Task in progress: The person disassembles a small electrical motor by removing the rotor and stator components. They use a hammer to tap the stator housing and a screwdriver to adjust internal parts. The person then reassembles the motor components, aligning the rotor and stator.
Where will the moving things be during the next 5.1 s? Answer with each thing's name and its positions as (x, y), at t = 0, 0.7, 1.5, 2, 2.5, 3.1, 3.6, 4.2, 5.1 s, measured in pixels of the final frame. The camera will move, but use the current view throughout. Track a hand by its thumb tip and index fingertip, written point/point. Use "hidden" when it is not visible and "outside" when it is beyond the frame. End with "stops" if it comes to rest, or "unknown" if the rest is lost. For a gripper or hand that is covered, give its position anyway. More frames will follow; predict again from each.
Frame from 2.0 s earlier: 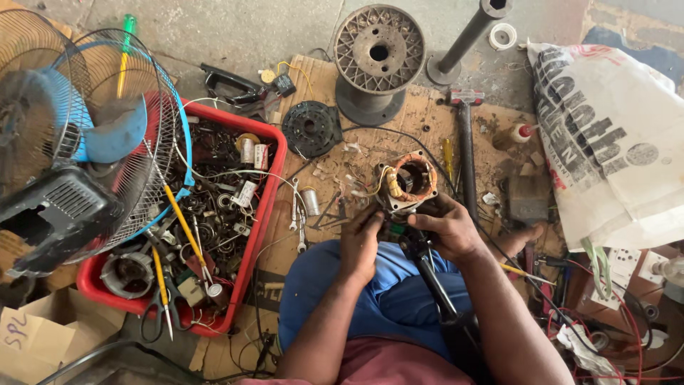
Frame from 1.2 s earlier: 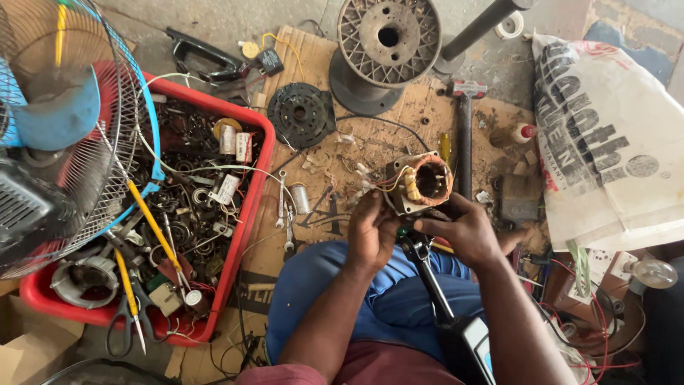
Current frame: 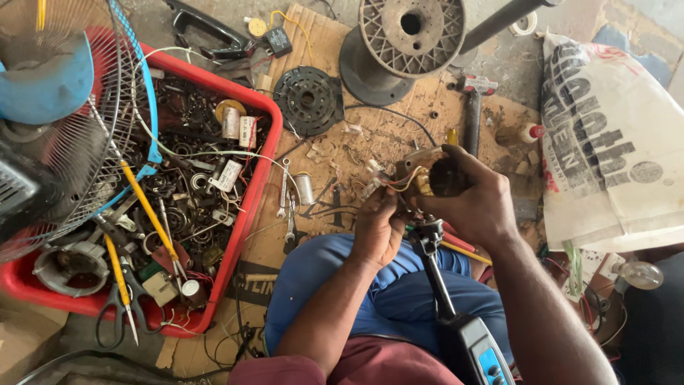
copper-wound motor stator: (433, 178) (433, 172) (434, 180) (428, 188) (429, 200) (404, 208) (388, 220) stops
oil bottle with red cap: (518, 134) (518, 134) (518, 134) (518, 134) (518, 134) (524, 161) (505, 172) (486, 178) (479, 179)
left hand: (390, 190)/(403, 185) (401, 192)/(407, 184) (402, 195)/(407, 188) (407, 215)/(405, 196) (412, 231)/(407, 196) (393, 237)/(380, 197) (372, 251)/(364, 207) (375, 253)/(366, 208) (372, 255)/(367, 215)
right hand: (420, 201)/(449, 145) (442, 199)/(458, 143) (432, 203)/(447, 153) (428, 229)/(457, 151) (528, 207)/(517, 202) (544, 154)/(527, 152) (502, 179)/(505, 172) (475, 186)/(485, 176) (467, 191)/(479, 177)

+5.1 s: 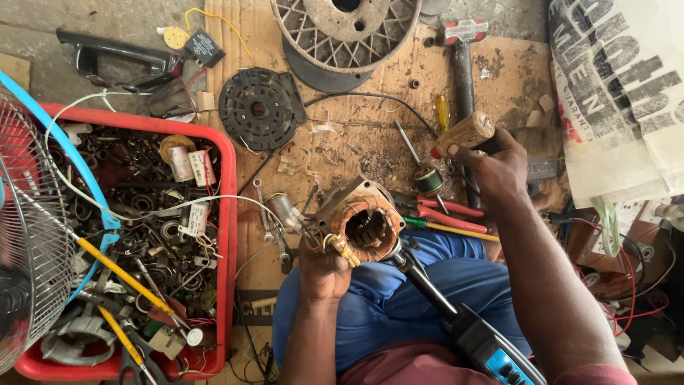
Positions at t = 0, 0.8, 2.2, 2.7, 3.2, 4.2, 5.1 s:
copper-wound motor stator: (360, 222) (360, 221) (358, 204) (359, 207) (366, 210) (356, 211) (361, 216)
oil bottle with red cap: (464, 135) (449, 115) (425, 79) (439, 98) (464, 122) (528, 79) (528, 79)
green rotor with steel shaft: (429, 179) (429, 179) (429, 179) (429, 179) (429, 179) (430, 169) (562, 314)
left hand: (347, 262)/(339, 215) (349, 263)/(339, 203) (348, 245)/(341, 188) (347, 249)/(343, 190) (350, 252)/(342, 195) (343, 252)/(327, 211) (355, 256)/(343, 204)
right hand: (453, 152)/(466, 130) (440, 132)/(449, 112) (417, 98)/(427, 78) (432, 115)/(437, 95) (458, 140)/(463, 119) (434, 173)/(451, 159) (562, 314)/(567, 247)

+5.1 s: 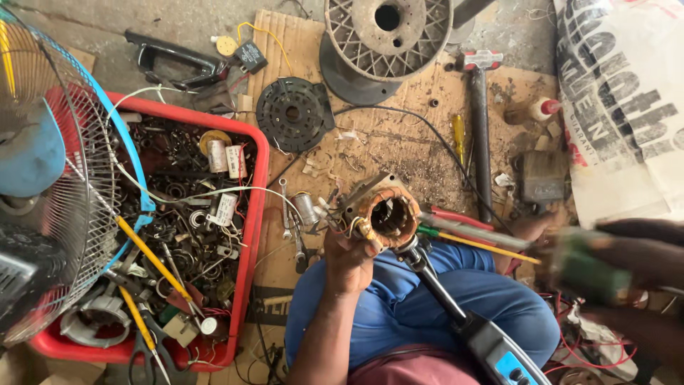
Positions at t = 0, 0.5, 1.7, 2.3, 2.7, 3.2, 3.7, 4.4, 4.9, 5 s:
copper-wound motor stator: (382, 213) (382, 215) (379, 205) (374, 204) (373, 201) (370, 200) (365, 202) (365, 194) (374, 193) (376, 193)
green rotor with steel shaft: (582, 267) (438, 226) (394, 218) (398, 214) (395, 210) (392, 208) (400, 211) (399, 202) stops
left hand: (375, 248)/(365, 202) (376, 252)/(366, 210) (382, 241)/(369, 207) (383, 236)/(372, 196) (378, 236)/(373, 192) (381, 232)/(375, 191) (386, 237)/(374, 180) (386, 232)/(373, 176) (388, 231)/(378, 176) (389, 231)/(380, 180)
right hand: (576, 289)/(581, 224) (440, 272)/(415, 235) (386, 260)/(378, 206) (393, 246)/(383, 176) (391, 239)/(380, 183) (391, 236)/(380, 182) (403, 244)/(371, 172) (404, 229)/(370, 174) (412, 224)/(387, 182) (412, 224)/(391, 183)

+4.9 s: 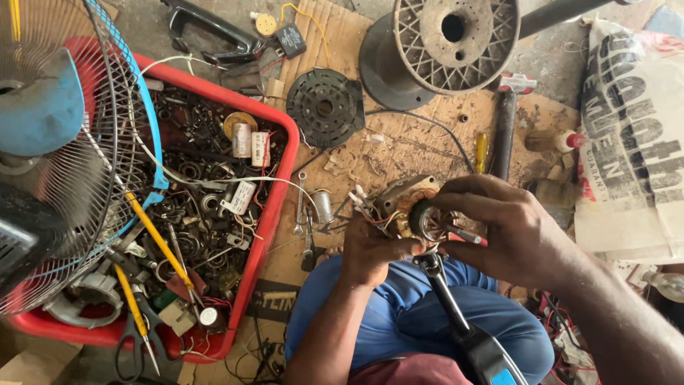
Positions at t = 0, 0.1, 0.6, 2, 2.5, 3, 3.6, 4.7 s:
copper-wound motor stator: (408, 209) (410, 209) (408, 212) (413, 210) (412, 213) (427, 225) (403, 222) (399, 223)
green rotor with steel shaft: (430, 220) (430, 221) (429, 224) (433, 222) (430, 228) (430, 252) (404, 252) (406, 238)
left hand: (420, 251)/(414, 192) (420, 251)/(414, 196) (416, 245)/(411, 203) (417, 249)/(412, 202) (410, 245)/(408, 205) (414, 278)/(426, 196) (376, 241)/(405, 201) (377, 235)/(391, 193)
right hand: (447, 248)/(431, 201) (447, 249)/(434, 203) (441, 250)/(431, 210) (472, 243)/(474, 232) (451, 256)/(458, 242) (430, 307)/(487, 185) (373, 288)/(454, 183) (400, 280)/(424, 199)

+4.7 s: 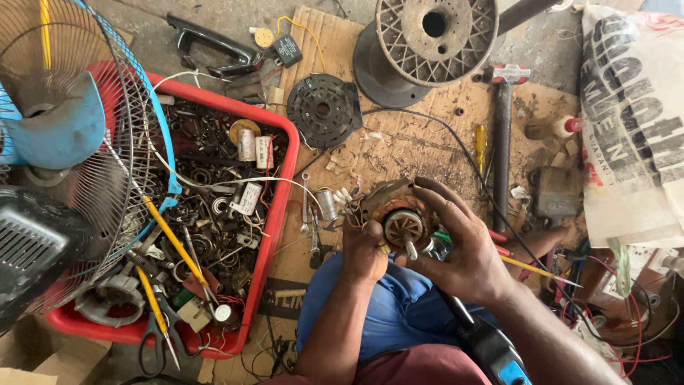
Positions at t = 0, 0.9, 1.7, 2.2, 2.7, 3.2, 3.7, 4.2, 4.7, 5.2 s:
copper-wound motor stator: (397, 214) (392, 199) (390, 198) (387, 199) (389, 202) (388, 212) stops
green rotor with steel shaft: (404, 228) (403, 216) (397, 209) (394, 209) (396, 216) (389, 224) (381, 224) (386, 212) stops
red-handled pliers: (495, 241) hidden hidden hidden hidden (460, 219) (467, 219) (447, 198) stops
green-handled screwdriver with yellow shaft: (509, 261) (509, 261) (509, 261) (509, 261) (509, 261) (509, 261) (509, 261) (486, 231) (488, 189) (441, 178)
left hand: (376, 226)/(389, 187) (385, 217)/(384, 179) (390, 225)/(390, 185) (388, 222)/(392, 184) (383, 223)/(387, 182) (373, 231)/(373, 198) (368, 232)/(367, 201) (374, 221)/(370, 190) (377, 218)/(379, 189) (378, 223)/(377, 188)
right hand: (400, 267)/(417, 188) (395, 251)/(405, 154) (416, 214)/(417, 172) (409, 209)/(412, 170) (416, 223)/(416, 174) (472, 249)/(463, 223) (472, 234)/(469, 222) (458, 233)/(453, 218) (526, 214)/(518, 189) (490, 208)/(481, 187)

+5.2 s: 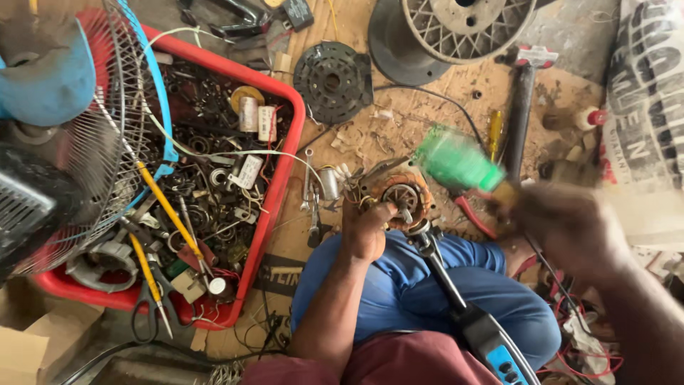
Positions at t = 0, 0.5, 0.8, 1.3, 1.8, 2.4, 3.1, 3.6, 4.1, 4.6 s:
green-handled screwdriver with yellow shaft: (518, 201) (544, 151) (547, 156) (515, 169) (494, 280) (524, 241) (545, 160) (512, 170) (479, 180) (445, 191)
left hand: (390, 208)/(393, 172) (390, 208)/(394, 172) (390, 207)/(380, 161) (392, 205)/(384, 157) (394, 201)/(395, 161) (394, 203)/(397, 166) (395, 202)/(396, 163) (395, 207)/(398, 161) (395, 203)/(398, 158) (396, 195)/(398, 164)
right hand: (511, 207)/(504, 183) (533, 198)/(526, 179) (552, 165)/(529, 167) (505, 210)/(497, 184) (518, 283)/(498, 273) (533, 244)/(518, 223) (538, 188)/(540, 161) (433, 203)/(439, 156) (428, 198)/(430, 160) (428, 204)/(433, 155)

